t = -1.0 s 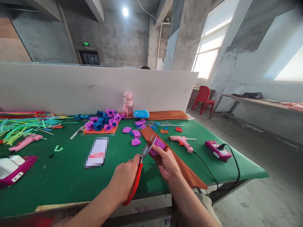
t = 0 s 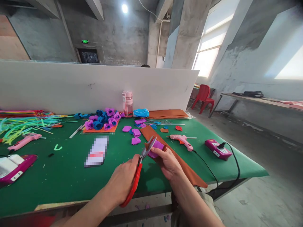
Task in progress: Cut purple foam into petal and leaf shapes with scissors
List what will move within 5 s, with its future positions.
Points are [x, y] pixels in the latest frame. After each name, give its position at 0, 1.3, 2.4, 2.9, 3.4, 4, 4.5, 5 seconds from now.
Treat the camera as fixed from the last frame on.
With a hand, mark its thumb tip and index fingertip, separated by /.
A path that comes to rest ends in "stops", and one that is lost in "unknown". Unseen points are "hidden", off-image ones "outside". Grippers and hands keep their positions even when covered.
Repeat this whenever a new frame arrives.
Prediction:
red-handled scissors: [140, 161] [141, 163] [138, 158] [133, 153] [123, 148] [130, 146] [137, 159] [139, 159]
purple foam petal with brown backing: [157, 148] [157, 149] [158, 150] [144, 166] [142, 152] [153, 147] [161, 142] [159, 144]
left hand: [134, 173]/[140, 165] [136, 175]/[141, 169] [144, 167]/[143, 165] [144, 168]/[141, 151] [137, 151]/[130, 141] [139, 151]/[138, 148] [131, 170]/[137, 160] [130, 171]/[138, 161]
right hand: [150, 147]/[149, 145] [152, 149]/[151, 146] [154, 150]/[154, 149] [138, 175]/[135, 171] [143, 155]/[140, 149] [149, 145]/[150, 143] [159, 140]/[160, 139] [155, 143]/[156, 140]

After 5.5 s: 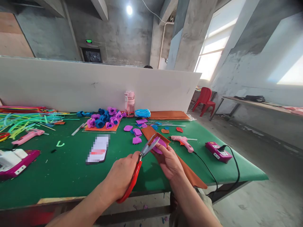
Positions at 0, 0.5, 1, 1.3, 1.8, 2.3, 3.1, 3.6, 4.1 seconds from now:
red-handled scissors: [140, 158] [141, 158] [141, 158] [141, 159] [142, 160] [142, 160] [143, 161] [132, 146] [134, 151]
purple foam petal with brown backing: [160, 144] [160, 145] [161, 144] [162, 144] [162, 145] [161, 147] [159, 148] [151, 160] [146, 163]
left hand: [132, 167]/[140, 159] [132, 168]/[140, 161] [132, 169]/[139, 163] [133, 170]/[139, 165] [134, 171]/[140, 167] [137, 170]/[141, 167] [139, 171]/[142, 169] [141, 154]/[139, 146] [144, 163]/[142, 151]
right hand: [156, 143]/[156, 139] [156, 143]/[157, 139] [158, 143]/[158, 141] [158, 143]/[158, 140] [158, 143]/[159, 143] [156, 144]/[156, 142] [155, 146]/[154, 144] [147, 161]/[144, 157] [141, 168]/[138, 166]

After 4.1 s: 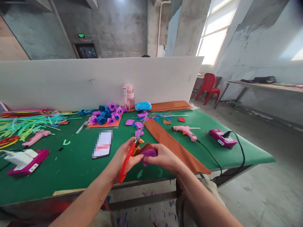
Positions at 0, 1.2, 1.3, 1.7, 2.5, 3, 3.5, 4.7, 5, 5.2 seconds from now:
red-handled scissors: [135, 144] [141, 149] [142, 150] [143, 149] [144, 149] stops
purple foam petal with brown backing: [148, 154] [168, 129] [167, 129] [163, 131] stops
left hand: [146, 154]/[144, 144] [135, 159]/[141, 150] [134, 164]/[141, 152] [136, 157]/[143, 150] [137, 159]/[144, 151] [137, 158]/[143, 153] [139, 161]/[144, 154] [138, 160]/[143, 156] [139, 162]/[144, 158] [138, 163]/[144, 159]
right hand: [143, 159]/[140, 157] [166, 128]/[166, 128] [165, 129]/[165, 128] [159, 133]/[160, 132] [158, 134]/[159, 132] [159, 134]/[159, 130] [160, 133]/[159, 131] stops

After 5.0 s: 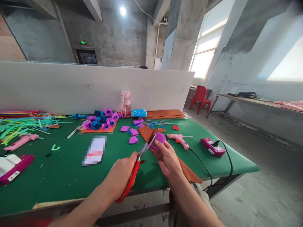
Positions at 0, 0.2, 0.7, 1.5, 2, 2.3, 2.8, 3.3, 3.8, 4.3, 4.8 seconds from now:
red-handled scissors: [139, 158] [139, 158] [138, 156] [138, 158] [138, 161] [138, 162] [126, 147] [123, 147] [110, 144] [105, 144] [110, 146]
purple foam petal with brown backing: [159, 140] [158, 140] [154, 143] [154, 144] [155, 145] [156, 146] [148, 153] [136, 160] [124, 150] [122, 152] [125, 156]
thin brown scrap: [143, 161] [143, 161] [143, 161] [143, 161] [143, 161] [143, 161] [143, 161] [143, 161] [143, 161] [143, 161] [143, 195]
left hand: [132, 170]/[137, 166] [131, 170]/[137, 166] [133, 167]/[138, 161] [132, 170]/[138, 164] [135, 170]/[138, 168] [137, 170]/[138, 171] [136, 154]/[134, 148] [135, 157]/[133, 145] [123, 149]/[119, 140] [120, 152]/[118, 139] [124, 156]/[122, 142]
right hand: [155, 140]/[155, 139] [156, 140]/[155, 137] [150, 144]/[150, 142] [151, 144]/[149, 142] [153, 146]/[151, 142] [153, 147]/[151, 144] [146, 154]/[144, 153] [134, 164]/[133, 162] [129, 186]/[125, 173] [142, 167]/[140, 168] [143, 185]/[143, 189]

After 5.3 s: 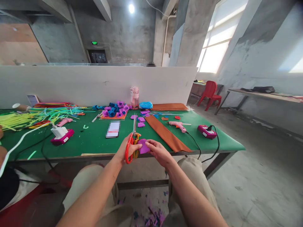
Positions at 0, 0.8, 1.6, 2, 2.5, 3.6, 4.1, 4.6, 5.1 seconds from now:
red-handled scissors: [134, 137] [138, 137] [147, 148] [148, 149] [149, 149] [149, 149] [149, 150] [148, 153] [144, 150]
purple foam petal with brown backing: [143, 146] [150, 145] [163, 141] [162, 141] [162, 141] [163, 142] [163, 141] [164, 143] [166, 144]
left hand: [143, 145]/[141, 136] [148, 146]/[146, 138] [141, 155]/[146, 149] [142, 155]/[147, 150] [143, 155]/[148, 150] [143, 155]/[147, 152] [143, 158]/[148, 153] [144, 158]/[146, 157] [145, 155]/[144, 158]
right hand: [145, 141]/[142, 143] [148, 142]/[147, 141] [160, 137]/[160, 138] [160, 137]/[160, 138] [161, 137]/[161, 139] [162, 137]/[161, 137] [162, 137]/[161, 138] [162, 139]/[163, 141] [163, 141]/[164, 142]

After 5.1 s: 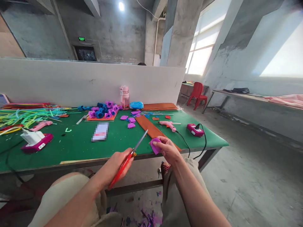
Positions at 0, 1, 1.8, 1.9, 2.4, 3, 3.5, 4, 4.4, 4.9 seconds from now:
red-handled scissors: [132, 153] [126, 142] [129, 143] [129, 143] [131, 146] [135, 153] [135, 153] [136, 153] [135, 154] [132, 144]
purple foam petal with brown backing: [156, 145] [137, 151] [139, 151] [140, 151] [147, 146] [151, 147] [151, 148] [151, 148] [152, 147] [145, 155]
left hand: [134, 159]/[132, 162] [134, 150]/[133, 142] [139, 151]/[136, 143] [139, 151]/[137, 143] [131, 153]/[134, 149] [128, 157]/[134, 153] [128, 158]/[134, 155] [128, 159]/[134, 158] [131, 161]/[133, 162] [142, 156]/[138, 146]
right hand: [153, 142]/[153, 143] [142, 142]/[138, 138] [136, 148]/[135, 147] [137, 147]/[136, 147] [145, 142]/[144, 143] [148, 142]/[147, 143] [148, 143]/[147, 144] [148, 143]/[147, 144] [149, 143]/[149, 144] [140, 151]/[141, 153]

